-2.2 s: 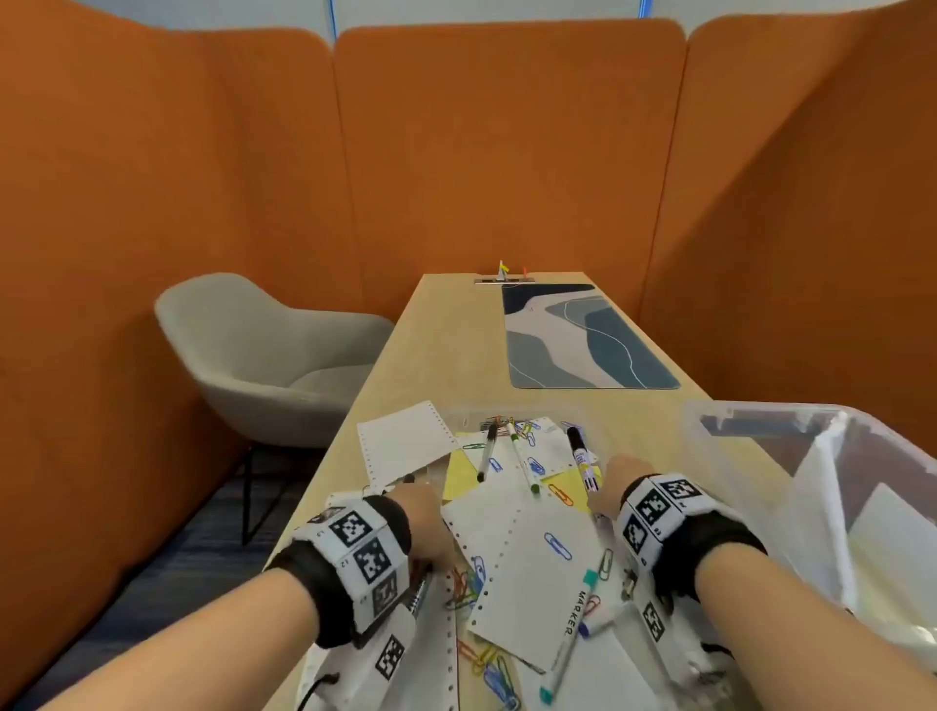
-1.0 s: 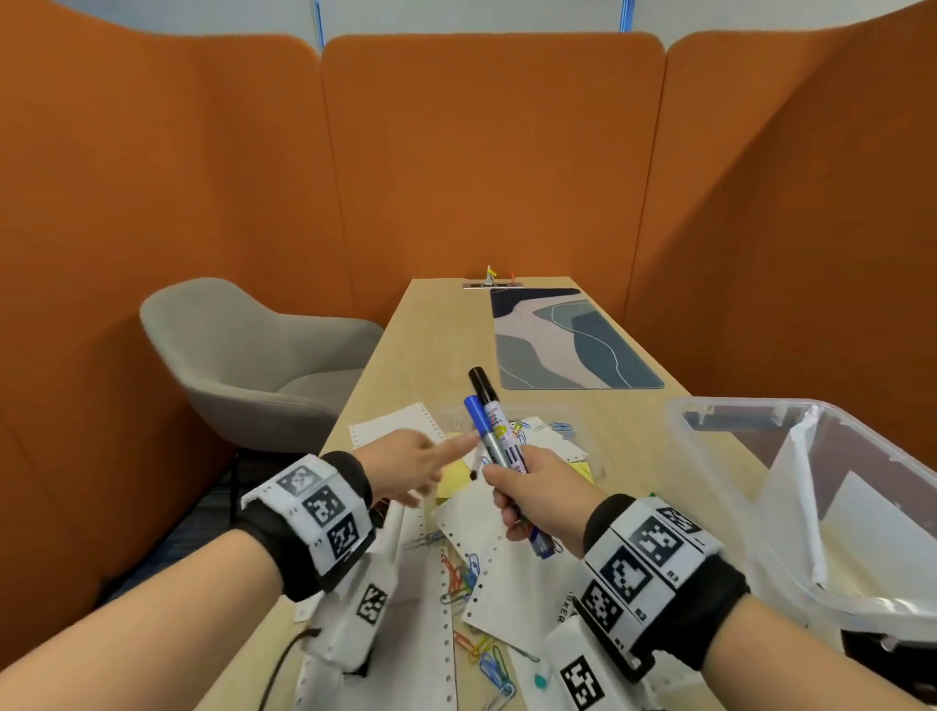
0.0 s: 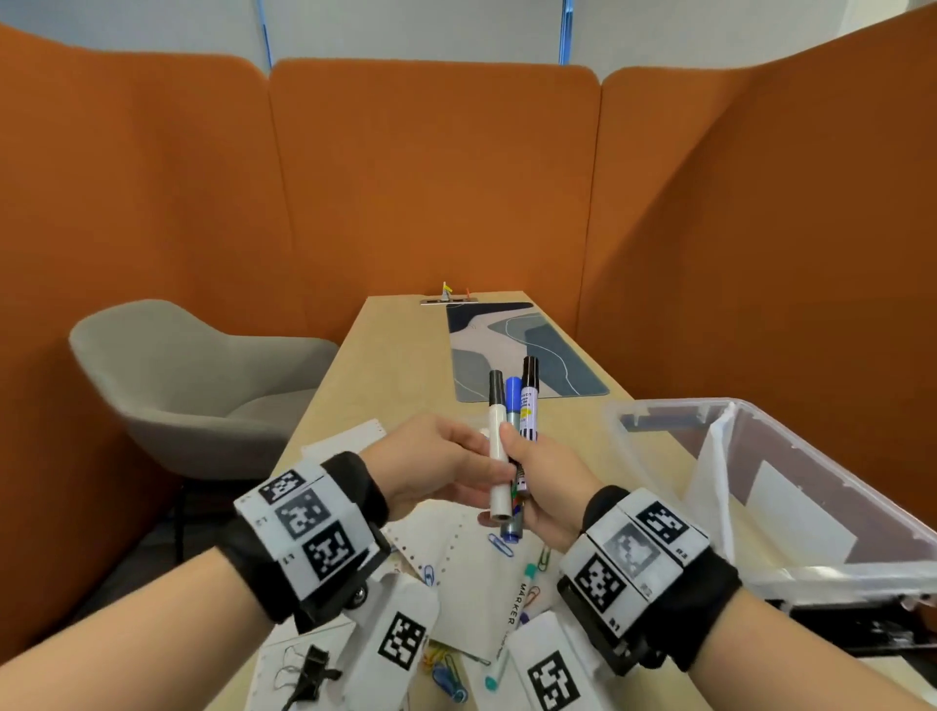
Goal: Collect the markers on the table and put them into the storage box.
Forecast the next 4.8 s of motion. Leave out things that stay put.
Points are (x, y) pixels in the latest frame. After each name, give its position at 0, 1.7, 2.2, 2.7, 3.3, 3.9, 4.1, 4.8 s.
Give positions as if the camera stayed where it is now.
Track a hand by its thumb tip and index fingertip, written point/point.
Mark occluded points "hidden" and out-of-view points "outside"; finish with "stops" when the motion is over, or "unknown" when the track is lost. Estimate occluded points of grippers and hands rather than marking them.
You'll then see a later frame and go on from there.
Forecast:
pair of thick blue and black markers: (523, 432) hidden hidden (770, 555) stops
white marker with black cap: (498, 444) hidden hidden (665, 553) hidden hidden hidden hidden
white marker with teal cap: (511, 626) (511, 626) (511, 626) (511, 626) (511, 626) (503, 601) (483, 511) (479, 456)
green pencil: (601, 529) (601, 529) (601, 529) (601, 529) (601, 529) (585, 506) (562, 488) (536, 491)
thin white marker with green band: (470, 475) (470, 475) (470, 475) (470, 475) (470, 475) (470, 475) (470, 475) (508, 477)

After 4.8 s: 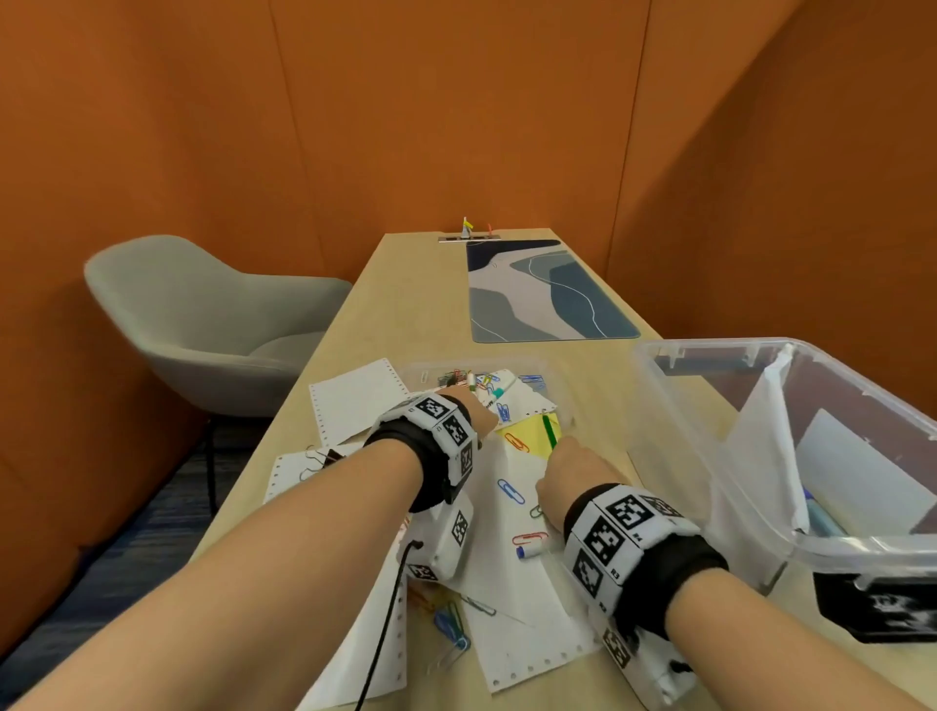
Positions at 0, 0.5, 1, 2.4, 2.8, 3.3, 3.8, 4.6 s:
white marker with teal cap: (492, 399) (536, 441) (517, 442) (540, 421) (535, 410) (530, 457) (539, 402) (536, 472)
green pencil: (552, 437) (589, 432) (610, 420) (544, 376) (528, 370) (586, 362) (574, 380) (559, 408)
thin white marker with green band: (521, 421) (558, 424) (534, 422) (528, 376) (506, 370) (586, 397) (568, 402) (565, 443)
thin white marker with blue band: (539, 547) (539, 547) (544, 483) (535, 373) (519, 373) (583, 382) (577, 387) (562, 425)
left hand: (491, 412)/(472, 424) (550, 510)/(532, 503) (533, 520)/(519, 509) (548, 439)/(536, 441) (541, 450)/(560, 442) (573, 476)/(555, 477) (538, 463)/(559, 443) (438, 411)/(432, 422)
right hand: (551, 480)/(564, 455) (586, 445)/(576, 449) (588, 454)/(589, 455) (527, 392)/(512, 407) (498, 403)/(497, 410) (538, 362)/(546, 408) (521, 392)/(526, 413) (535, 412)/(525, 419)

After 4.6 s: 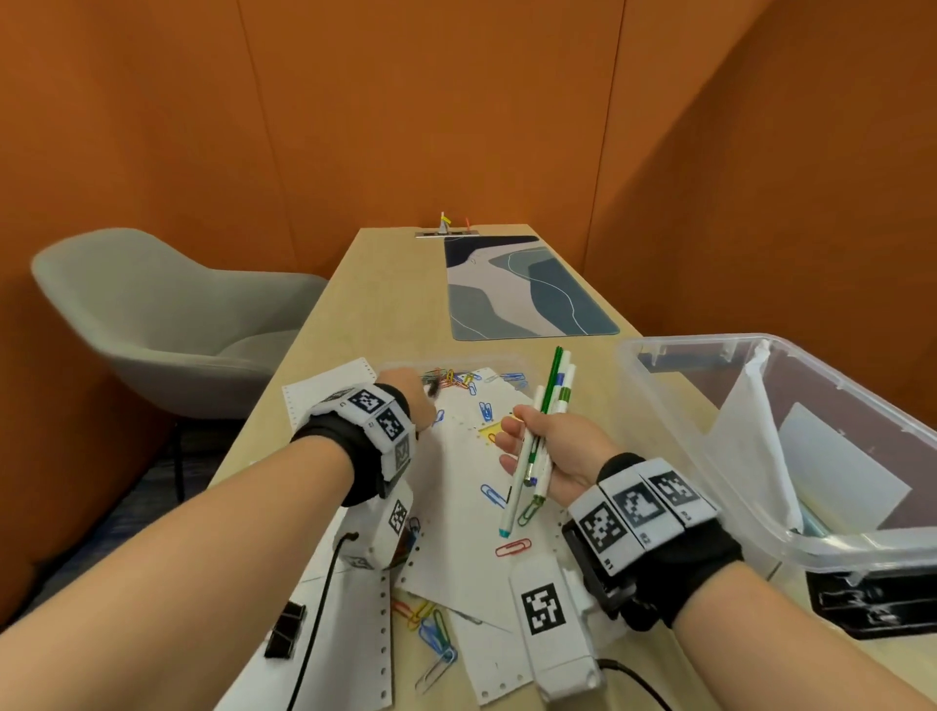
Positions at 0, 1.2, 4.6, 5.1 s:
white marker with teal cap: (521, 472) (547, 359) hidden (759, 486)
green pencil: (545, 408) (550, 312) hidden hidden
thin white marker with green band: (550, 443) (560, 360) hidden hidden
thin white marker with blue band: (548, 425) (558, 334) hidden hidden
clear pen with black grip: (430, 388) (518, 390) hidden hidden
left hand: (419, 412)/(413, 424) (515, 433)/(515, 432) unknown
right hand: (519, 412)/(510, 420) (502, 338)/(510, 369) unknown

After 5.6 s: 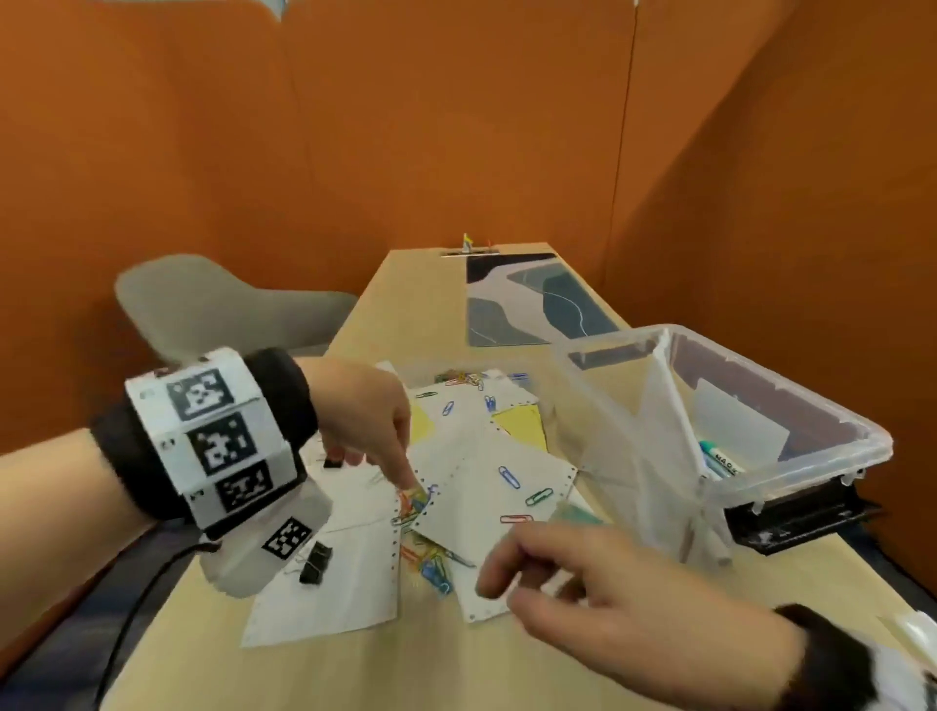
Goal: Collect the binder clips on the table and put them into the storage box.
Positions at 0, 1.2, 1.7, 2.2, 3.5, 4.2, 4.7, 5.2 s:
black binder clip: (315, 563) (410, 444) (430, 433) (473, 456) hidden (563, 470) (553, 469) (543, 469)
black binder clip: (334, 460) (334, 460) (334, 460) (334, 460) (478, 441) (507, 404) (529, 427) (504, 434)
left hand: (419, 484)/(392, 465) (400, 436)/(403, 449) (401, 381)/(413, 422) (345, 424)/(332, 408) (481, 404)/(482, 400) (490, 385)/(504, 383) (511, 397)/(512, 394) (506, 402)/(507, 401)
right hand: (490, 591)/(466, 616) (409, 428)/(400, 467) (414, 428)/(410, 419) (462, 436)/(459, 439) (480, 416)/(488, 461) (519, 399)/(514, 403) (508, 410)/(513, 410) (566, 368)/(521, 398)

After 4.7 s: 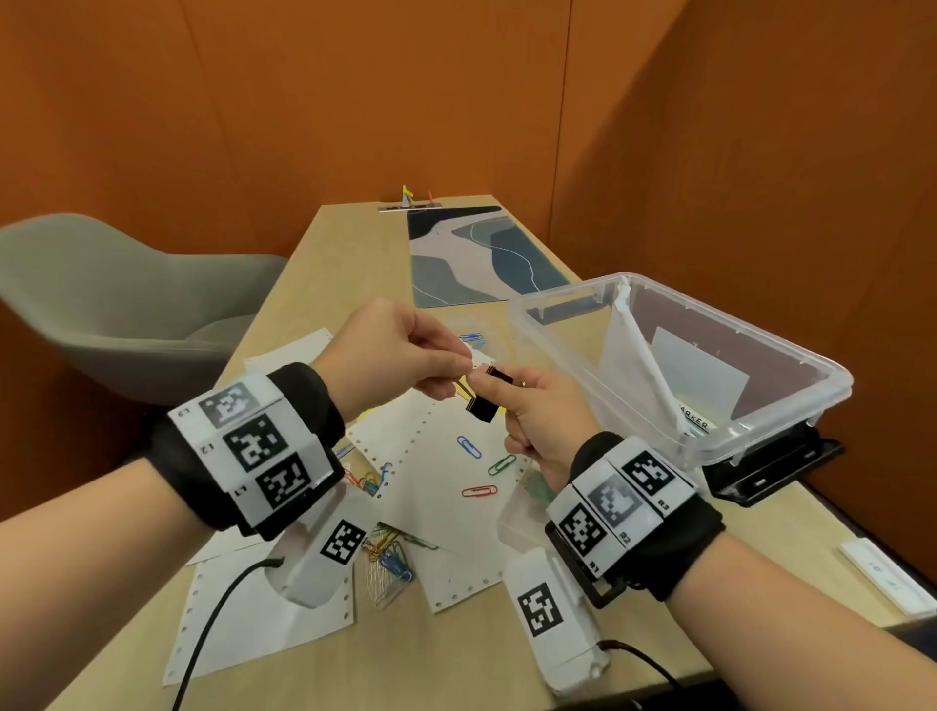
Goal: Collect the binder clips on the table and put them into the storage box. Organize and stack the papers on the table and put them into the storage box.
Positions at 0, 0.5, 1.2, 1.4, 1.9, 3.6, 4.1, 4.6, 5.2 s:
black binder clip: (517, 437) (506, 436) (508, 447) (509, 445) (481, 414) hidden hidden hidden hidden
black binder clip: (489, 393) (462, 403) (465, 430) (469, 436) (471, 396) hidden hidden hidden hidden
white perforated paper sheet: (226, 510) (226, 510) (226, 510) (226, 510) (226, 510) (226, 510) (226, 510) (226, 510) (257, 470)
left hand: (470, 363)/(470, 359) (464, 368)/(465, 367) (501, 420)/(495, 422) (504, 419)/(482, 430) (464, 396)/(448, 397) unknown
right hand: (466, 377)/(472, 377) (528, 326)/(479, 362) (521, 327)/(447, 402) (522, 329)/(443, 409) (480, 371)/(455, 395) unknown

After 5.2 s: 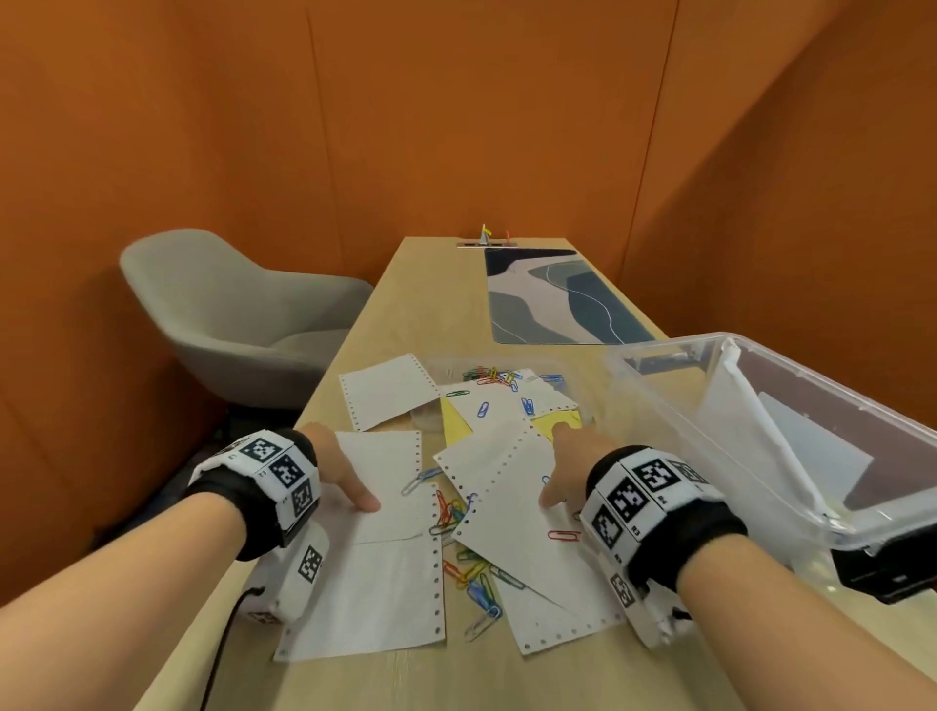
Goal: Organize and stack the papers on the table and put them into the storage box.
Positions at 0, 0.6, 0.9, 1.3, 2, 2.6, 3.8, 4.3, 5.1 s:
white perforated paper sheet: (378, 484) (392, 393) (431, 395) (443, 458) (452, 465) (462, 408) (418, 398) (479, 380) (540, 393)
white perforated paper sheet: (527, 520) (520, 546) (518, 551) (518, 567) (510, 576) (502, 386) (443, 407) (481, 385) (539, 394)
white perforated paper sheet: (476, 457) (476, 457) (476, 457) (476, 457) (476, 457) (476, 457) (496, 504) (495, 405) (548, 416)
white perforated paper sheet: (369, 594) (369, 594) (369, 594) (369, 594) (369, 594) (369, 594) (369, 594) (369, 594) (357, 578)
left hand: (375, 515)/(332, 473) (390, 358)/(365, 372) (412, 367)/(411, 374) (416, 427)/(419, 425) (445, 407)/(443, 420) (452, 373)/(448, 354) (396, 360)/(401, 348) (453, 345)/(455, 324) (376, 558)/(386, 480)
right hand: (544, 498)/(558, 454) (536, 518)/(554, 464) (534, 536)/(566, 496) (555, 522)/(573, 487) (561, 508)/(581, 490) (547, 412)/(557, 405) (552, 471)/(552, 478) (537, 363)/(534, 373) (575, 397)/(570, 378)

